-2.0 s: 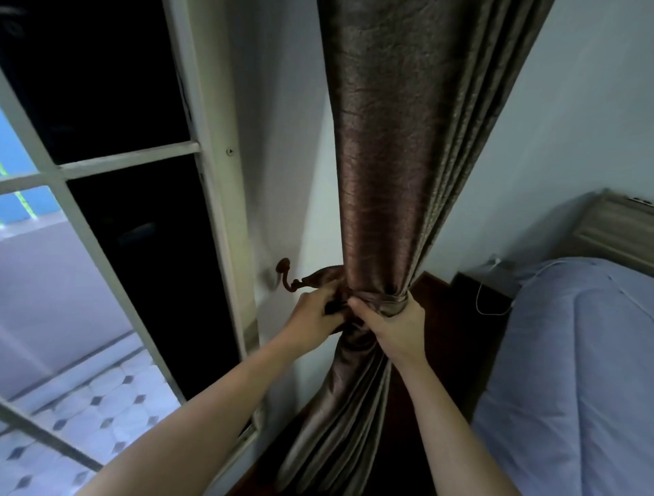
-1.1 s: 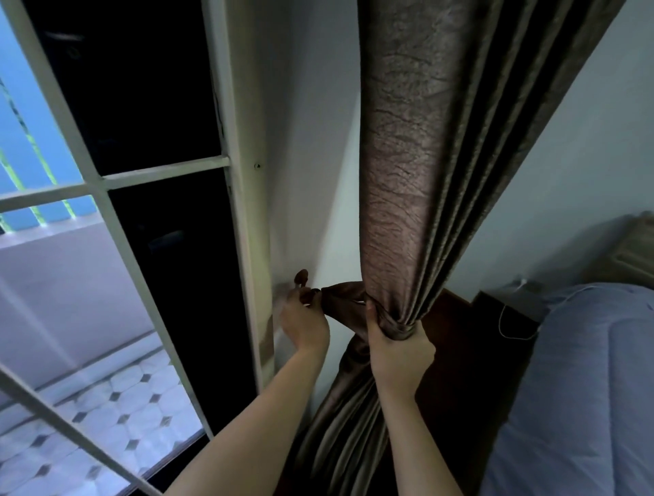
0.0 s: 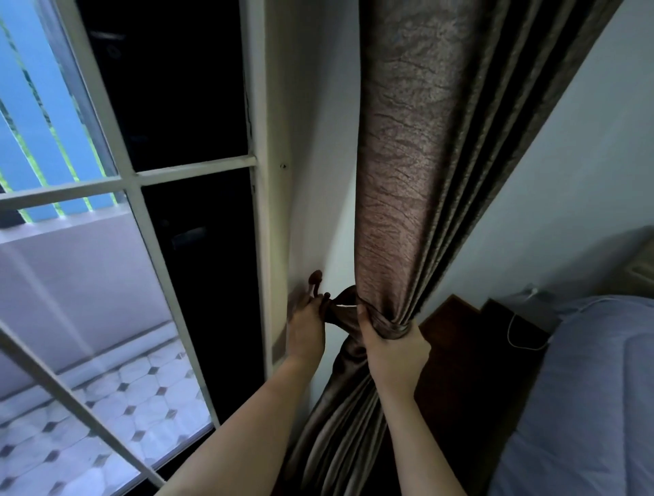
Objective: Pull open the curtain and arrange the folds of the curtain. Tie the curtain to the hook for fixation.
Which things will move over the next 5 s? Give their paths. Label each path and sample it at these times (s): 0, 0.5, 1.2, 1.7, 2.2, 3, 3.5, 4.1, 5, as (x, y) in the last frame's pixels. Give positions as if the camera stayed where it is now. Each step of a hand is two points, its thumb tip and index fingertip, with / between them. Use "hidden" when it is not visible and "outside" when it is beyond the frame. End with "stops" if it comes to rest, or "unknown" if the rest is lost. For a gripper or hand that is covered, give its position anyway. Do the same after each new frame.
brown pleated curtain: (403, 235) (342, 248) (312, 263) (305, 259) (308, 269) hidden hidden hidden hidden
brown fabric tieback: (350, 310) (326, 343) (307, 341) (307, 341) (307, 341) hidden hidden hidden hidden
left hand: (324, 297)/(325, 300) (299, 357)/(309, 335) (274, 386)/(264, 396) (264, 391)/(260, 391) (246, 388)/(239, 379) unknown
right hand: (360, 305)/(379, 309) (331, 372)/(344, 318) (315, 382)/(321, 368) (310, 395)/(310, 388) (312, 390)/(327, 380) unknown

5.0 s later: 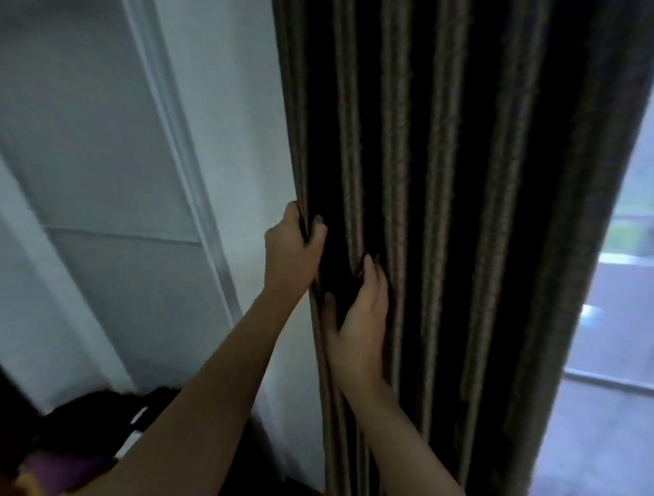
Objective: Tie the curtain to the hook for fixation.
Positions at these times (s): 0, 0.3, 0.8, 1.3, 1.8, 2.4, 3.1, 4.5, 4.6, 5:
brown pleated curtain: (439, 245) (444, 286) (434, 302) (447, 307) (460, 305) (453, 302) (452, 303) (441, 320) (445, 322) (440, 310)
left hand: (318, 219)/(313, 219) (316, 228)/(314, 226) (316, 292)/(319, 265) (327, 308)/(347, 279) (354, 327)/(372, 292) (360, 304)/(372, 291) (352, 316)/(378, 299) (361, 332)/(363, 335) (386, 345)/(391, 343) (362, 314)/(362, 325)
right hand: (331, 293)/(368, 253) (357, 298)/(361, 285) (359, 377)/(364, 372) (354, 390)/(360, 357) (347, 383)/(352, 351) (334, 392)/(341, 360) (357, 388)/(360, 337) (351, 391)/(360, 356) (346, 394)/(359, 353) (405, 367)/(436, 346)

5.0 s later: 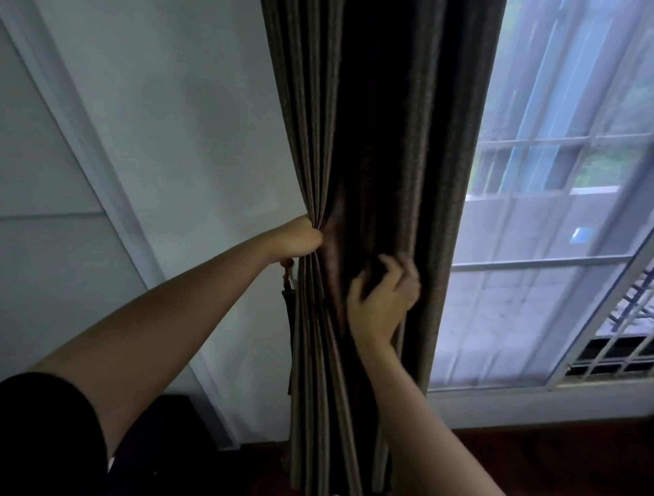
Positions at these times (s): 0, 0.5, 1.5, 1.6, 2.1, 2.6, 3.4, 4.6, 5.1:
brown pleated curtain: (373, 235) (374, 238) (368, 237) (352, 234) (344, 221) (334, 225) (323, 226) (363, 218) (351, 219)
left hand: (320, 241)/(326, 246) (325, 244)/(340, 245) (331, 249)/(342, 249) (330, 248)/(343, 249) (342, 250)/(349, 252) (317, 256)/(313, 247) (299, 262)/(299, 259) (354, 251)/(363, 228) (362, 237)/(363, 227)
right hand: (362, 276)/(383, 253) (337, 312)/(340, 270) (399, 254)/(427, 219) (383, 273)/(384, 238) (337, 298)/(327, 268) (332, 262)/(338, 263) (317, 268)/(320, 249) (336, 285)/(354, 252) (336, 280)/(340, 279)

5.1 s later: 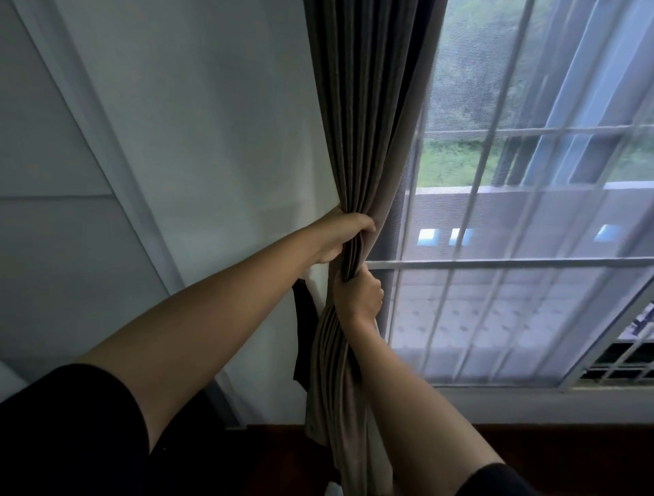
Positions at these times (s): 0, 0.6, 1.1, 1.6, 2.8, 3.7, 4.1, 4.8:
brown pleated curtain: (363, 210) (351, 229) (352, 232) (353, 237) (340, 242) (335, 237) (326, 237) (323, 246)
brown fabric tieback: (305, 332) (305, 332) (286, 320) (263, 356) (339, 337) (354, 307) (345, 298) (340, 310)
left hand: (373, 229)/(375, 218) (288, 271)/(278, 264) (300, 295)/(294, 299) (274, 313)/(274, 304) (354, 310)/(350, 319) (367, 301)/(330, 296) (351, 297)/(338, 307) (328, 292)/(316, 305)
right hand: (344, 272)/(349, 271) (346, 275)/(349, 268) (347, 269)/(349, 267) (344, 270)/(349, 266) (334, 270)/(348, 264) (330, 274)/(343, 269) (318, 273)/(325, 263) (348, 312)/(337, 293)

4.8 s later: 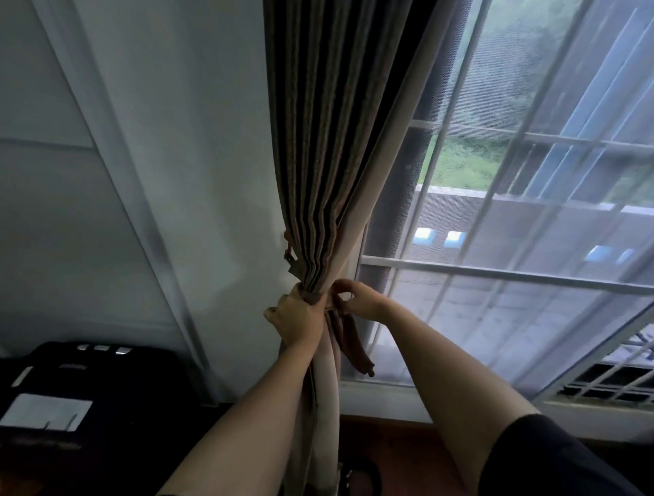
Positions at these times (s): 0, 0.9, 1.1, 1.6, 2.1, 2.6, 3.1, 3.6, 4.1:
brown pleated curtain: (322, 235) (321, 235) (322, 235) (309, 239) (316, 235) (321, 238) (321, 237) (321, 235) (327, 241)
brown fabric tieback: (335, 309) (344, 292) (344, 294) (329, 296) (329, 295) (322, 301) (318, 301) (310, 300) (313, 309)
left hand: (321, 284)/(307, 296) (323, 286)/(307, 296) (324, 291)/(306, 299) (314, 292)/(301, 313) (319, 298)/(307, 314) (324, 289)/(307, 304) (324, 291)/(309, 306) (323, 290)/(309, 301) (305, 300)/(312, 293)
right hand: (339, 307)/(330, 286) (373, 293)/(370, 280) (370, 286)/(367, 279) (340, 304)/(334, 287) (341, 280)/(340, 270) (337, 309)/(321, 293) (331, 288)/(329, 277) (329, 287)/(321, 271) (326, 321)/(310, 311)

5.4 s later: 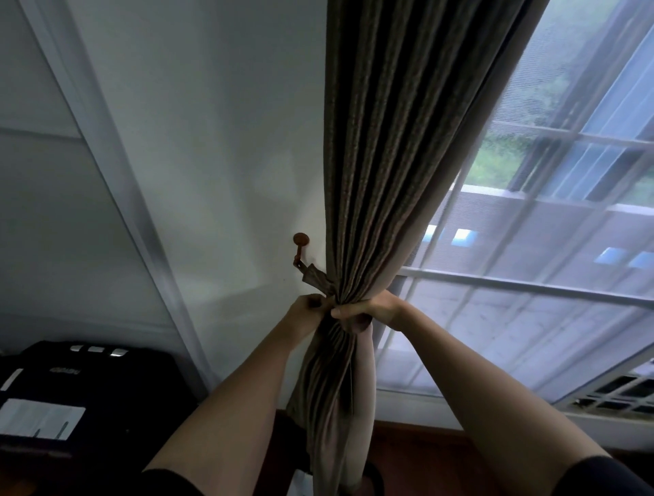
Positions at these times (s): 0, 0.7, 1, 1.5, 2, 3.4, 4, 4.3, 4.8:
left hand: (332, 303)/(328, 307) (334, 301)/(339, 309) (340, 296)/(328, 309) (335, 293)/(312, 309) (336, 301)/(318, 316) (311, 321)/(317, 313) (321, 329)/(325, 335) (311, 325)/(302, 307) (297, 316)/(278, 327)
right hand: (334, 320)/(331, 302) (329, 320)/(321, 295) (335, 317)/(330, 297) (343, 310)/(348, 309) (352, 298)/(367, 287) (355, 301)/(361, 288) (346, 305)/(356, 297) (350, 306)/(358, 297) (346, 306)/(357, 307)

